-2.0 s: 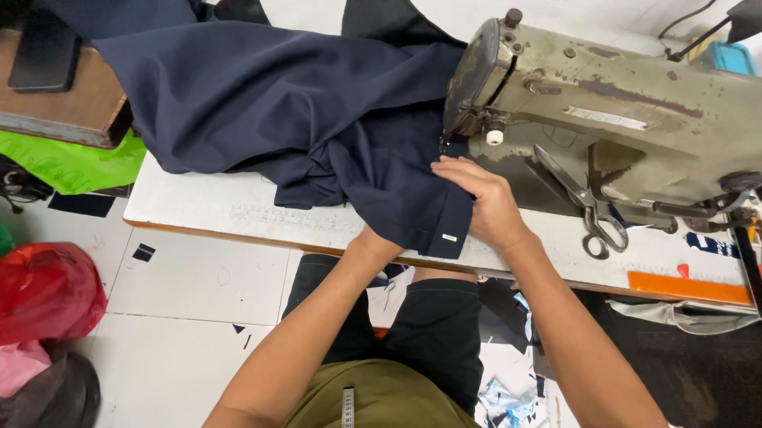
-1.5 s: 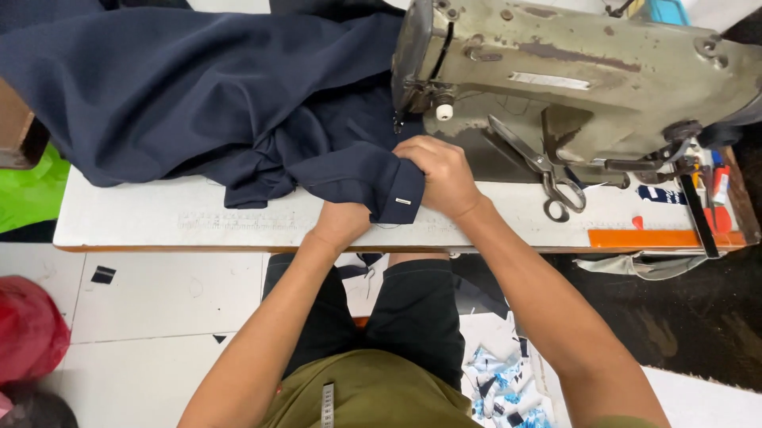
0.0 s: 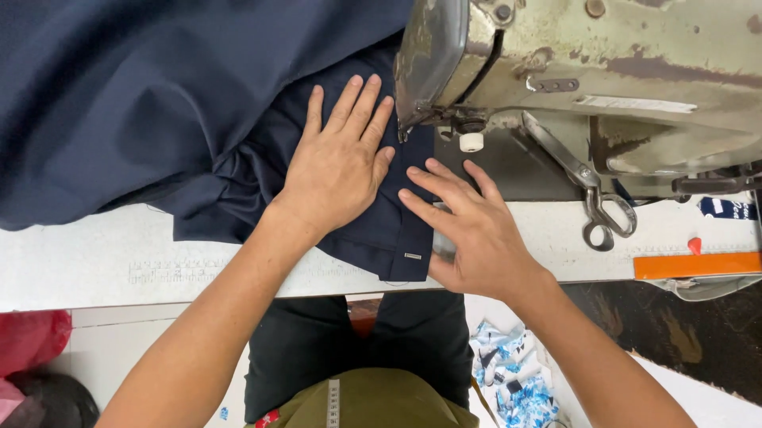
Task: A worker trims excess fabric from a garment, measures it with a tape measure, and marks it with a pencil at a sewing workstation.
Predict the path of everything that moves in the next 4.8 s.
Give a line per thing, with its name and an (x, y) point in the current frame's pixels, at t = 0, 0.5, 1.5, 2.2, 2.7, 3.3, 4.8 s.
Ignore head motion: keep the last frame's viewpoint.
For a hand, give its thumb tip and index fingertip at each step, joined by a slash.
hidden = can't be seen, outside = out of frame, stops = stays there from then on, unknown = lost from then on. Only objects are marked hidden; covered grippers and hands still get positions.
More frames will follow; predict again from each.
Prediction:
navy blue trousers: (220, 131) (206, 124) (183, 124) (178, 108) (202, 110) (201, 103) (164, 105)
left hand: (393, 148)/(390, 95) (390, 147)/(384, 89) (418, 241)/(414, 233) (397, 232)/(404, 231) (390, 243)/(395, 232) (386, 236)/(401, 220) (415, 182)/(415, 188)
right hand: (422, 241)/(401, 196) (427, 222)/(404, 175) (423, 236)/(411, 210) (420, 212)/(396, 190) (414, 245)/(405, 209) (668, 195)/(668, 175) (428, 187)/(422, 176)

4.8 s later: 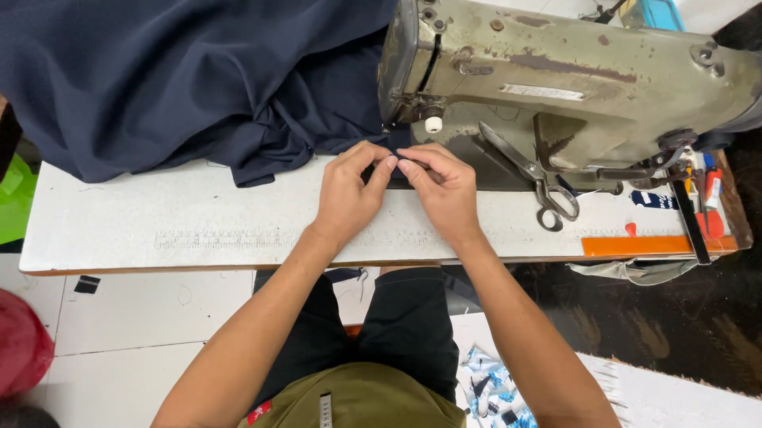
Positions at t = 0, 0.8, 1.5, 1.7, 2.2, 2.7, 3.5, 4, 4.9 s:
navy blue trousers: (214, 89) (220, 92) (221, 94) (221, 96) (219, 92) (221, 100) (220, 90) (221, 86) (238, 87)
large metal scissors: (535, 172) (533, 182) (429, 219) (433, 219) (437, 232) (551, 204) stops
left hand: (393, 158)/(393, 164) (366, 185)/(374, 184) (366, 187)/(362, 191) (358, 181)/(355, 187) (362, 191)/(353, 203) (356, 217)/(370, 210) (386, 177)/(391, 169) (384, 205)/(381, 201) (378, 184)/(378, 176)
right hand: (403, 158)/(398, 150) (492, 161)/(499, 152) (389, 202)/(402, 198) (396, 199)/(405, 198) (401, 211)/(404, 205) (442, 208)/(424, 184) (400, 157)/(380, 153) (394, 209)/(386, 183) (399, 181)/(391, 164)

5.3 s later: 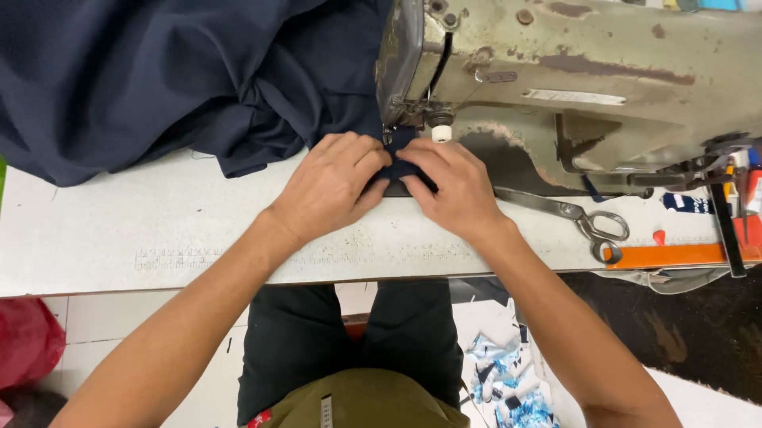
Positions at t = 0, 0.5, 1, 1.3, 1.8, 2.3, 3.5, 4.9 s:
navy blue trousers: (202, 83) (187, 83) (197, 77) (190, 71) (187, 75) (191, 67) (201, 83) (203, 68)
left hand: (386, 171)/(381, 168) (332, 177)/(344, 162) (397, 155)/(389, 166) (370, 147)/(378, 144) (394, 147)/(393, 137) (399, 151)/(400, 150) (365, 217)/(375, 191) (370, 178)/(377, 150)
right hand: (404, 173)/(400, 156) (398, 177)/(396, 175) (397, 161)/(396, 165) (403, 148)/(397, 153) (409, 148)/(406, 142) (411, 151)/(410, 136) (404, 213)/(389, 190) (415, 196)/(412, 151)

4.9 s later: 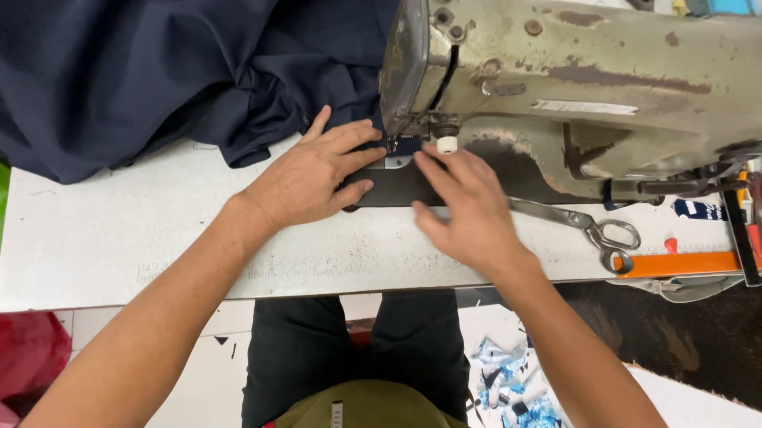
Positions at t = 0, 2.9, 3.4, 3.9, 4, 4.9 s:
navy blue trousers: (202, 77) (198, 61) (191, 70) (181, 56) (165, 127) (306, 296)
left hand: (373, 185)/(380, 157) (366, 172)/(378, 133) (365, 174)/(376, 133) (277, 94)/(260, 66) (275, 190)/(248, 191) (398, 216)/(395, 164)
right hand: (419, 204)/(415, 158) (750, 185)/(730, 190) unknown

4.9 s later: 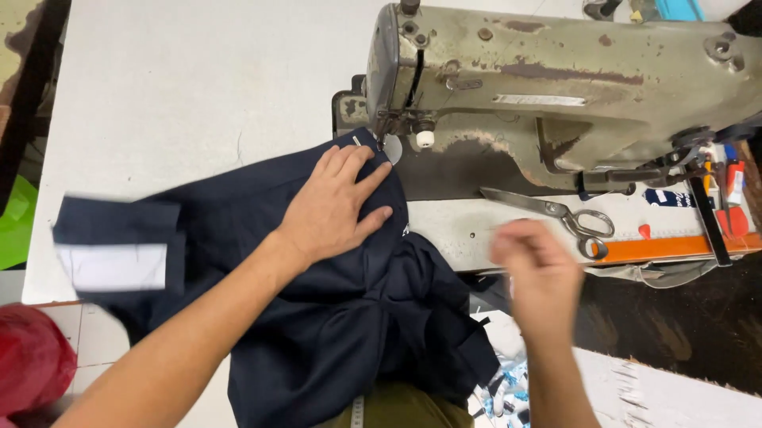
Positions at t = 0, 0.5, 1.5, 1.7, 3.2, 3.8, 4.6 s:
navy blue trousers: (310, 285) (312, 283) (330, 282) (328, 287) (326, 338) (335, 302) (253, 343)
left hand: (391, 211)/(387, 165) (409, 199)/(391, 153) (367, 121)/(350, 112) (366, 139)/(344, 134) (342, 244)/(331, 253) (293, 277)/(299, 279) (125, 228)/(147, 243)
right hand: (502, 245)/(504, 236) (579, 189)/(594, 165) unknown

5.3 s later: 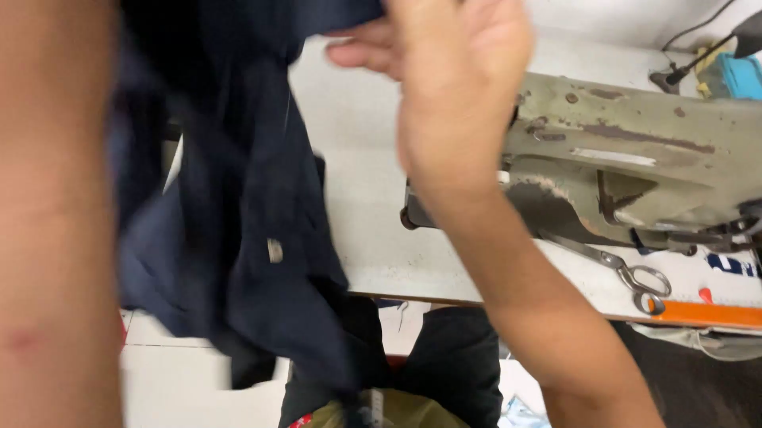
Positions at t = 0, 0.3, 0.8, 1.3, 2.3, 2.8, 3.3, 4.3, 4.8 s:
navy blue trousers: (232, 190) (284, 194) (262, 206) (349, 182) (338, 180) (332, 182) (338, 192) stops
tape measure: (376, 407) (376, 407) (376, 407) (376, 407) (376, 407) (376, 407) (376, 407) (544, 333) (468, 362)
right hand: outside (355, 298)/(348, 305) (345, 196)/(344, 166) (362, 285)/(391, 228) (428, 276)/(442, 221) (485, 252)/(486, 258) (518, 420)/outside outside (493, 391)/(473, 365)

